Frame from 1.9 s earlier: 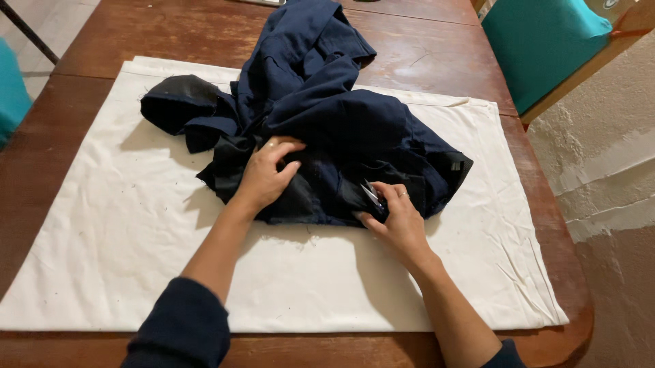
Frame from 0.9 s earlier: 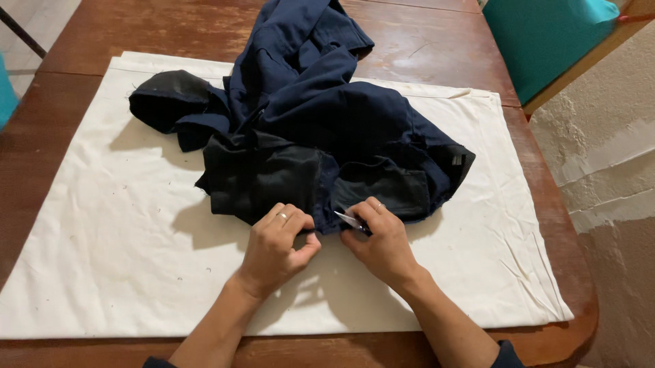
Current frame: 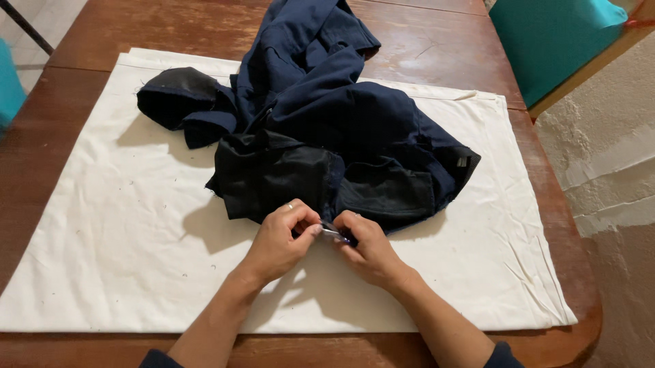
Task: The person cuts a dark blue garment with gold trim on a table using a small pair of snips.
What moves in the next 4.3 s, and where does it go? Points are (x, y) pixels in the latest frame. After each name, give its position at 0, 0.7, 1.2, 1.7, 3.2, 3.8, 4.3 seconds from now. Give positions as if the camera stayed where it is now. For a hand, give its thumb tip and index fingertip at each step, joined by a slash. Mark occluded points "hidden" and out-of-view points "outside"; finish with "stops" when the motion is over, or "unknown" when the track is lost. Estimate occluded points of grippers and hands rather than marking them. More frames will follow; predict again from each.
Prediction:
dark blue garment with gold trim: (333, 127) (333, 124) (342, 131) (341, 131) (352, 149) stops
small snips with dark handles: (339, 235) (373, 232) (391, 238) (398, 237) (460, 286) (408, 287) (408, 288)
left hand: (318, 229)/(318, 228) (357, 248)/(341, 267) (357, 244)/(355, 270) (359, 240)/(349, 262) (382, 254)/(362, 264) (380, 254)/(370, 269) (379, 254)/(370, 269)
right hand: (331, 238)/(335, 232) (362, 233)/(363, 250) (367, 236)/(375, 257) (367, 248)/(384, 247) (465, 268)/(423, 262) (415, 274)/(388, 290) (413, 275)/(387, 291)

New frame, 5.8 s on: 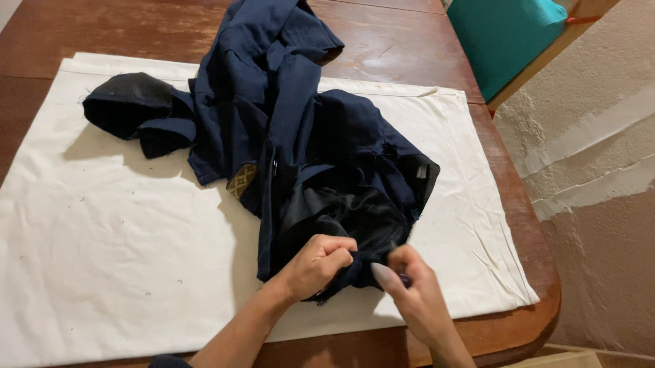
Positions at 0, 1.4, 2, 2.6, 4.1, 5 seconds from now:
small snips with dark handles: (403, 277) (420, 269) (389, 284) (381, 304) (376, 293) (398, 267)
left hand: (349, 258)/(331, 268) (346, 250)/(319, 259) (337, 265)/(323, 276) (340, 275)/(325, 286) (346, 284)/(341, 296) (373, 226)/(351, 253)
right hand: (378, 266)/(394, 277) (413, 239)/(396, 245) (381, 261)/(365, 265) (382, 291)/(353, 302) (377, 278)/(369, 292) (391, 229)/(386, 254)

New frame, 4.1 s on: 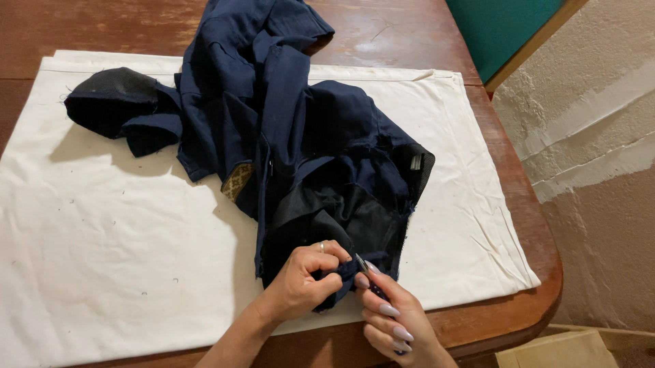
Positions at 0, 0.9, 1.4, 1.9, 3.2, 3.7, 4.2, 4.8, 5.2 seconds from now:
dark blue garment with gold trim: (307, 147) (308, 142) (304, 152) (302, 153) (302, 150) (305, 143) (300, 142) (304, 162) (303, 162)
small snips with dark handles: (372, 283) (395, 256) (394, 253) (386, 263) (401, 243) (397, 251) (391, 232) (448, 190) (408, 198)
left hand: (341, 276)/(336, 288) (366, 216)/(344, 245) (347, 205)/(330, 233) (358, 281)/(314, 281) (338, 239)/(312, 260) (371, 285)/(345, 301) (296, 267)/(269, 278) (282, 209)/(240, 194) (226, 120)/(221, 112)
right hand: (373, 268)/(366, 282) (386, 218)/(382, 243) (394, 212)/(425, 262) (361, 267)/(371, 280) (398, 217)/(389, 228) (373, 241)/(387, 256) (401, 238)/(397, 253) (418, 190)/(434, 208) (399, 206)/(413, 201)

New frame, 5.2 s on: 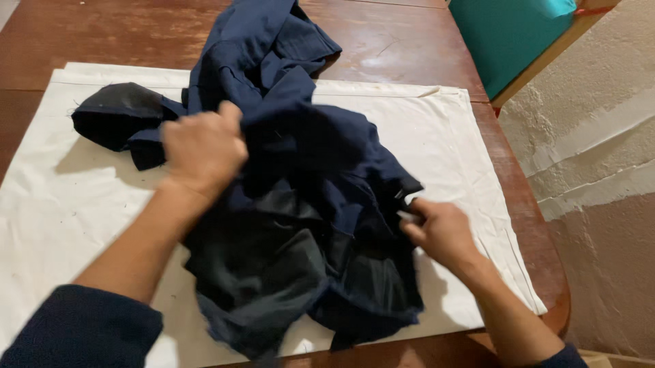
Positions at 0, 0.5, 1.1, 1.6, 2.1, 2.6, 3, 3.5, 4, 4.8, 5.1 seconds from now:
dark blue garment with gold trim: (305, 179) (293, 152) (284, 147) (282, 121) (289, 63) (280, 138) (279, 125) (280, 152) (286, 180) (290, 182) (289, 185)
small snips with dark handles: (411, 217) (413, 156) (408, 229) (403, 220) (398, 211) (393, 201) (283, 192) (348, 234) (392, 305) (410, 310) (380, 319)
left hand: (229, 136)/(225, 127) (171, 121)/(175, 115) (283, 211)/(299, 195) (251, 113)/(249, 110) (233, 117)/(206, 134) (233, 193)/(244, 182) (244, 195)/(259, 195) (248, 255)/(276, 255) (302, 318)/(286, 305) (297, 313)/(292, 313) (297, 315)/(298, 310)
right hand: (402, 225)/(416, 220) (407, 157)/(415, 156) (384, 252)/(394, 224) (259, 268)/(247, 221) (352, 136)/(362, 116) (378, 212)/(367, 193) (285, 202)/(273, 193) (330, 230)/(335, 219) (369, 310)/(371, 288) (406, 319)/(396, 302) (371, 342)/(345, 338)

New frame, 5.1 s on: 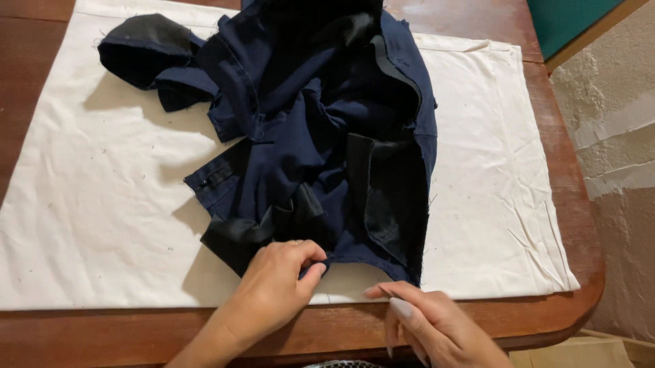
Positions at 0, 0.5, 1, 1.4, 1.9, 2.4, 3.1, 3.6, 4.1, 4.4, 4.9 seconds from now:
small snips with dark handles: (407, 277) (350, 286) (351, 285) (351, 285) (351, 286) (353, 287) (351, 285) (350, 284) (351, 291) stops
right hand: (397, 298)/(369, 292) (355, 276)/(328, 301) (353, 274)/(330, 300) (353, 272)/(330, 298) (350, 273)/(337, 296) (350, 272)/(341, 296) (349, 269)/(335, 295) (347, 269)/(338, 292) (349, 274)/(338, 307) stops

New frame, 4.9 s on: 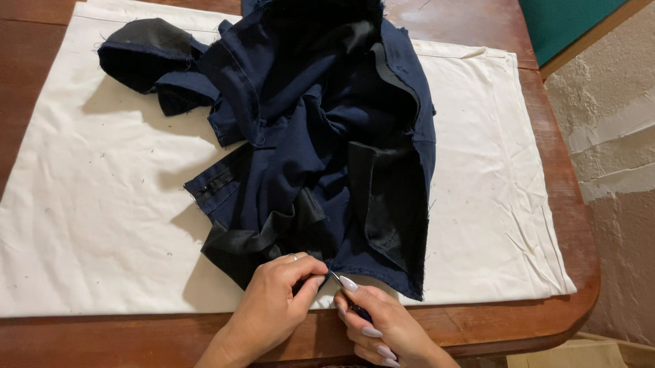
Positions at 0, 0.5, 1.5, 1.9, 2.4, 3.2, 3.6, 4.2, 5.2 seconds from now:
dark blue garment with gold trim: (321, 140) (321, 138) (323, 124) (322, 130) (329, 128) (326, 134) stops
small snips with dark handles: (349, 296) (390, 281) (386, 255) (378, 251) (430, 225) (354, 287) (354, 283) stops
left hand: (323, 276)/(326, 278) (332, 283)/(308, 277) (320, 271)/(295, 272) (301, 249)/(275, 250) (297, 240)/(315, 245) (320, 247)/(325, 250) stops
right hand: (344, 277)/(340, 312) (366, 294)/(399, 283) (381, 261)/(373, 257) (390, 239)/(397, 238) (414, 231)/(415, 220) (354, 262)/(332, 299) (350, 258)/(337, 292) (350, 264)/(344, 292) (345, 260)/(344, 290)

